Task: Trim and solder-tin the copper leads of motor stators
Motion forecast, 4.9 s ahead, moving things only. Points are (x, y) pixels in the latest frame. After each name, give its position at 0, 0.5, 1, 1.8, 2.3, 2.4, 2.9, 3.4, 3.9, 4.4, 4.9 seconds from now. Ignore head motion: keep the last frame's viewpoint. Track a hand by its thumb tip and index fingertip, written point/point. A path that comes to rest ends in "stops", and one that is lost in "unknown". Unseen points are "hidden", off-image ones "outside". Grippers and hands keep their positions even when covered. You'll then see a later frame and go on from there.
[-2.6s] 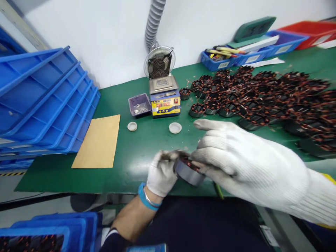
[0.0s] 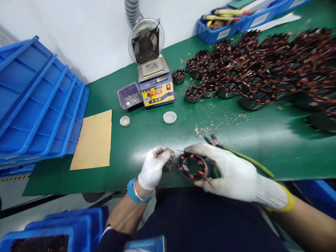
copper-wound motor stator: (193, 167) (197, 134) (189, 121) (180, 106) (179, 102) (176, 82) (147, 49) (152, 43) (150, 49) (149, 49) (148, 43)
left hand: (176, 148)/(169, 157) (158, 132)/(158, 135) (163, 137)/(163, 135) (164, 139)/(164, 137) (164, 140)/(164, 136) (165, 140)/(165, 134) (166, 140)/(166, 135) stops
right hand: (198, 176)/(185, 154) (196, 145)/(190, 123) unknown

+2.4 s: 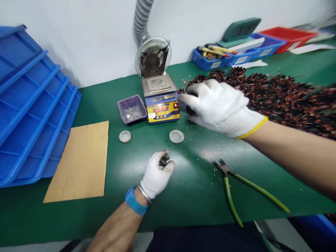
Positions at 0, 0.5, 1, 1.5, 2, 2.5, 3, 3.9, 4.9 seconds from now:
copper-wound motor stator: (187, 102) (157, 64) (163, 60) (160, 65) (159, 65) (161, 59) (192, 122) (181, 180) (188, 195)
green-handled wire cutters: (236, 183) (236, 183) (236, 183) (236, 183) (236, 183) (236, 183) (236, 183) (242, 179) (240, 201)
left hand: (171, 162)/(170, 155) (171, 162)/(171, 156) (171, 162)/(171, 157) (171, 163)/(171, 158) (171, 163)/(171, 158) (171, 163)/(171, 159) (186, 175)/(169, 148) (201, 201)/(184, 174) (200, 218)/(199, 194)
right hand: (186, 110)/(178, 98) (157, 64)/(157, 64) (163, 73)/(161, 58) (152, 64)/(163, 68) (150, 63)/(163, 69) (161, 47)/(167, 65) (185, 127)/(184, 110) (251, 197)/(234, 167) (253, 214)/(218, 188)

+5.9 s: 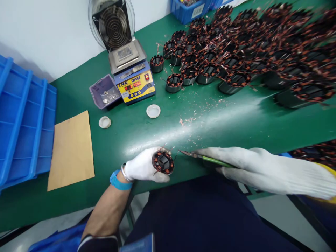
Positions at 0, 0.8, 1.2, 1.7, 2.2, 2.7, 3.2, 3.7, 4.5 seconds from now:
copper-wound motor stator: (163, 162) (163, 162) (163, 162) (163, 162) (163, 164) (163, 164) (156, 151) (142, 141) (145, 148)
green-handled wire cutters: (207, 158) (205, 159) (201, 158) (200, 158) (197, 155) (194, 153) (194, 141) (178, 155) (178, 155)
left hand: (173, 184)/(169, 161) (173, 182)/(172, 158) (171, 182)/(170, 157) (170, 184)/(170, 157) (169, 187)/(171, 152) (170, 186)/(174, 152) (163, 164)/(161, 140) (153, 146)/(137, 133) (155, 149)/(139, 137)
right hand: (217, 171)/(193, 151) (209, 167)/(192, 152) (206, 169)/(186, 151) (204, 170)/(183, 152) (202, 166)/(181, 150) (195, 164)/(178, 154) (194, 151)/(179, 146) (180, 171)/(166, 147) (177, 170)/(166, 147)

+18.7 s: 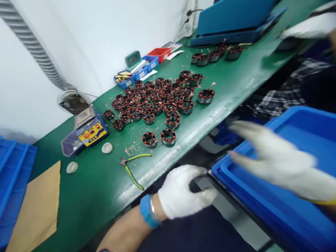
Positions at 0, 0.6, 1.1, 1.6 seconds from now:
copper-wound motor stator: (168, 137) (155, 167) (113, 175) (117, 177)
left hand: (214, 189)/(211, 175) (124, 189)/(133, 170) (106, 176)/(115, 160) (67, 175)/(95, 164)
right hand: (207, 147)/(203, 134) (161, 168)/(154, 168) (119, 189)/(118, 157) (121, 189)/(114, 162)

